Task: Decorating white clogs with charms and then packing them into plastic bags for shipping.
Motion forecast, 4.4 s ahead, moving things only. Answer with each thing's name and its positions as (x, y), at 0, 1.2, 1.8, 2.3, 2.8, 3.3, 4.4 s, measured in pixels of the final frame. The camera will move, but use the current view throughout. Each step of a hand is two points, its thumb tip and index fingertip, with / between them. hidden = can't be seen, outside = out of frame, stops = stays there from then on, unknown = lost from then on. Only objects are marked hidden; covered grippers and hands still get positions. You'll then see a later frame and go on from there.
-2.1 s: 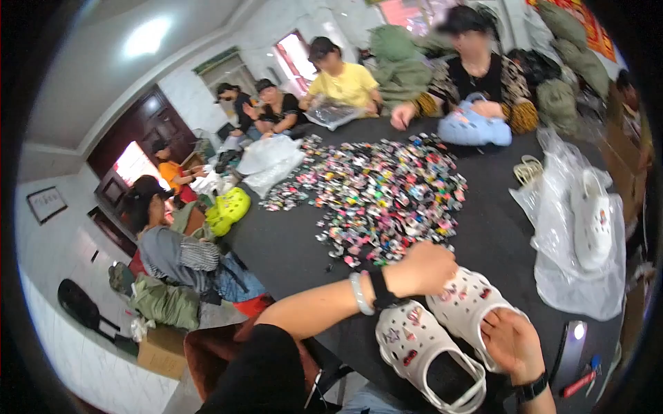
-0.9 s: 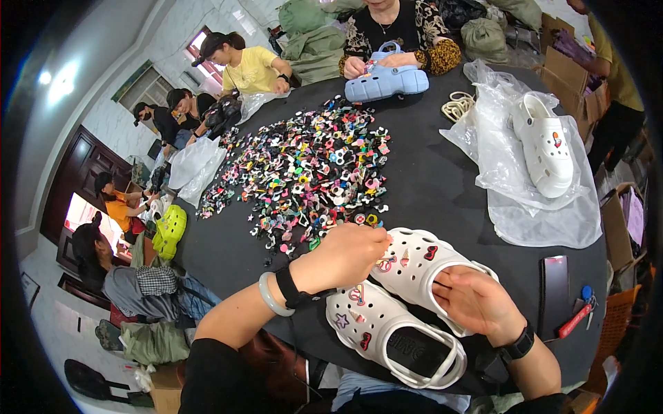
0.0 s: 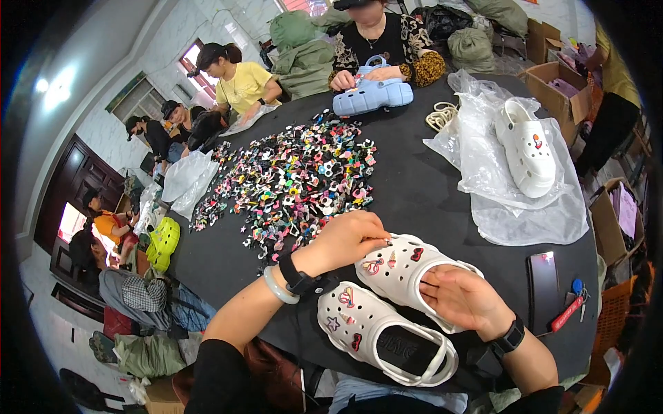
left hand: (383, 244)/(389, 237) (395, 248)/(393, 245) (389, 255)/(387, 252) (389, 256)/(384, 253) (388, 253)/(384, 251) (392, 250)/(386, 251) (393, 250)/(394, 245)
right hand: (438, 274)/(429, 273) (423, 253)/(403, 250) (423, 257)/(406, 252) (420, 265)/(402, 251) (424, 260)/(408, 250) (426, 259)/(409, 251) (427, 255)/(406, 249)

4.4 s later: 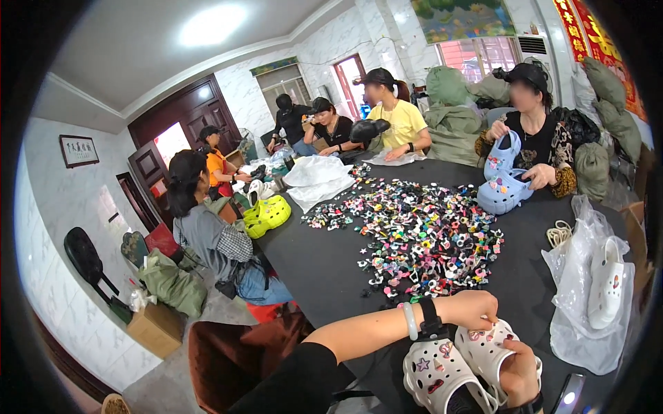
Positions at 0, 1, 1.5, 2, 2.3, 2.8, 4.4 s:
left hand: (488, 328)/(489, 325) (491, 325)/(486, 323) (495, 322)/(489, 321) (496, 321)/(491, 306) (496, 324)/(489, 315) (494, 326)/(488, 318) (494, 324)/(490, 313)
right hand: (508, 343)/(494, 332) (506, 348)/(492, 335) (503, 352)/(491, 338) (503, 352)/(494, 337) (501, 354)/(493, 336) stops

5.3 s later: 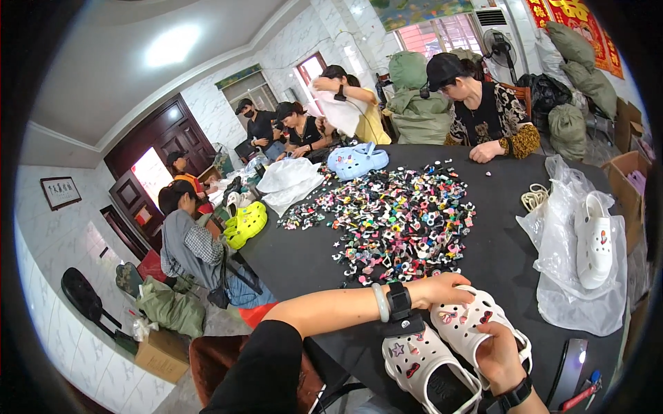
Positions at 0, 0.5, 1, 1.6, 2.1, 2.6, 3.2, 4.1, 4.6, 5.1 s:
left hand: (473, 300)/(470, 289) (470, 303)/(469, 291) (463, 294)/(467, 288) (452, 307)/(463, 288) (459, 300)/(463, 287) (462, 300)/(463, 290) (467, 304)/(474, 295) (455, 315)/(465, 302) stops
right hand: (480, 329)/(471, 311) (475, 332)/(468, 318) (471, 332)/(465, 316) (474, 330)/(465, 317) (475, 329)/(465, 315) (472, 330)/(464, 317) (476, 333)/(469, 314) (465, 342)/(458, 319) (463, 344)/(458, 322) (466, 345)/(460, 324)

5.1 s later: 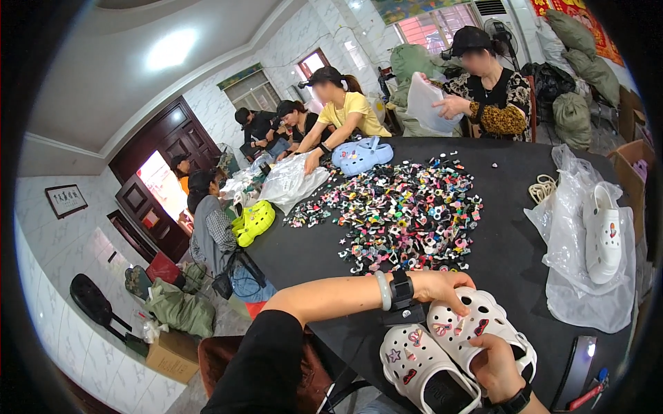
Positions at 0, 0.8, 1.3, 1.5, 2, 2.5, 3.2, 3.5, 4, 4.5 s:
white clog with pink star charm: (478, 333) (488, 324) (486, 327) (484, 328) (482, 326) (482, 328) (478, 326) (476, 334) stops
pink star charm: hidden hidden (479, 302) (474, 302) (466, 297) (464, 298) (458, 303) (461, 312) stops
left hand: (465, 316)/(474, 296) (484, 297)/(487, 287) (481, 298)/(479, 293) (478, 299)/(472, 295) (468, 294)/(467, 293) (472, 292)/(468, 293) (464, 301)/(468, 287) (466, 309)/(464, 301) (469, 308)/(466, 294) (470, 306)/(467, 292)
right hand: (472, 345)/(467, 322) (494, 323)/(483, 302) (492, 323)/(481, 302) (490, 325)/(480, 303) (479, 326)/(473, 310) (481, 327)/(474, 309) (475, 330)/(469, 313) (477, 339)/(471, 316) stops

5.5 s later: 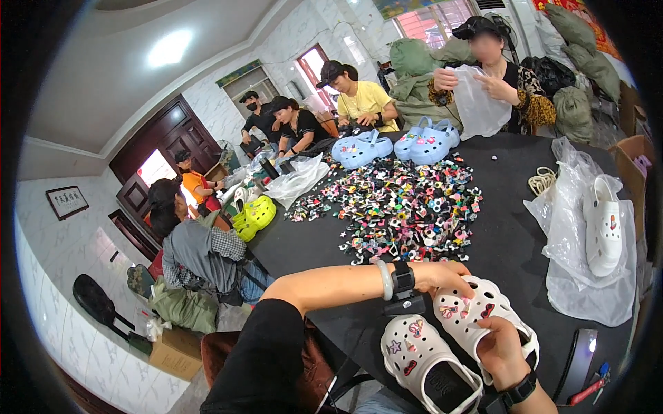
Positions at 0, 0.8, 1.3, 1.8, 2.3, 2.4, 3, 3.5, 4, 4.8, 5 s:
white clog with pink star charm: (481, 320) (480, 325) (483, 322) (494, 318) (490, 317) (488, 319) (488, 319) (480, 321) (489, 317) (491, 311) (482, 313)
pink star charm: (466, 301) (462, 305) (464, 298) (489, 292) (482, 292) (481, 294) (482, 298) (468, 294) (478, 289) (488, 280) (476, 285)
left hand: (472, 297)/(471, 285) (469, 301)/(470, 284) (472, 292)/(472, 281) (489, 287)/(490, 280) (483, 291)/(482, 282) (482, 292)/(481, 290) (481, 301)/(478, 283) (473, 274)/(480, 276) (438, 283)/(449, 256) (390, 373)/(393, 320) (392, 373)/(395, 319)
right hand: (480, 324)/(474, 306) (474, 329)/(471, 310) (477, 329)/(473, 311) (499, 318)/(490, 294) (496, 318)/(483, 298) (495, 320)/(484, 299) (493, 328)/(485, 303) (482, 325)/(477, 299) (490, 319)/(483, 305) (509, 303)/(500, 295) (499, 311)/(492, 301)

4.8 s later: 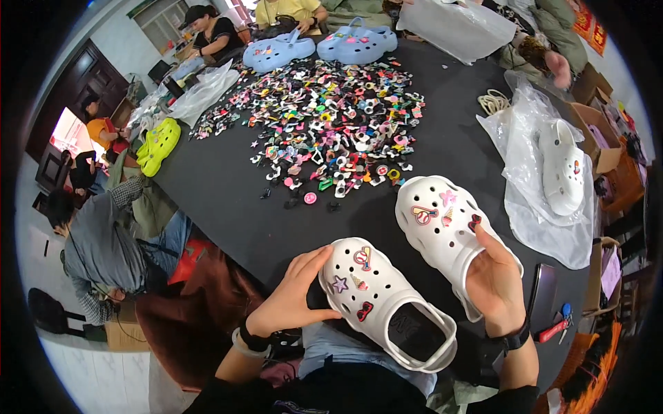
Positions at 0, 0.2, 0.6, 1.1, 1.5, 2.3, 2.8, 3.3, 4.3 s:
white clog with pink star charm: (454, 236) (442, 238) (437, 241) (432, 224) (426, 211) (426, 234) (425, 235) stops
white clog with purple star charm: (383, 302) (386, 301) (389, 300) (388, 298) (386, 291) (387, 274) (387, 273) (387, 272) (386, 268)
pink star charm: (448, 198) (432, 203) (426, 209) (390, 206) (403, 185) (416, 199) stops
left hand: (338, 315)/(330, 249) (340, 314)/(331, 247) (353, 324)/(333, 254) (349, 322)/(329, 249) (349, 315)/(328, 245) (364, 314)/(340, 237) unknown
right hand: (478, 230)/(462, 217) (465, 238)/(452, 224) (462, 252)/(447, 225) (427, 289)/(427, 239) (432, 284)/(453, 224) (450, 280)/(452, 257) stops

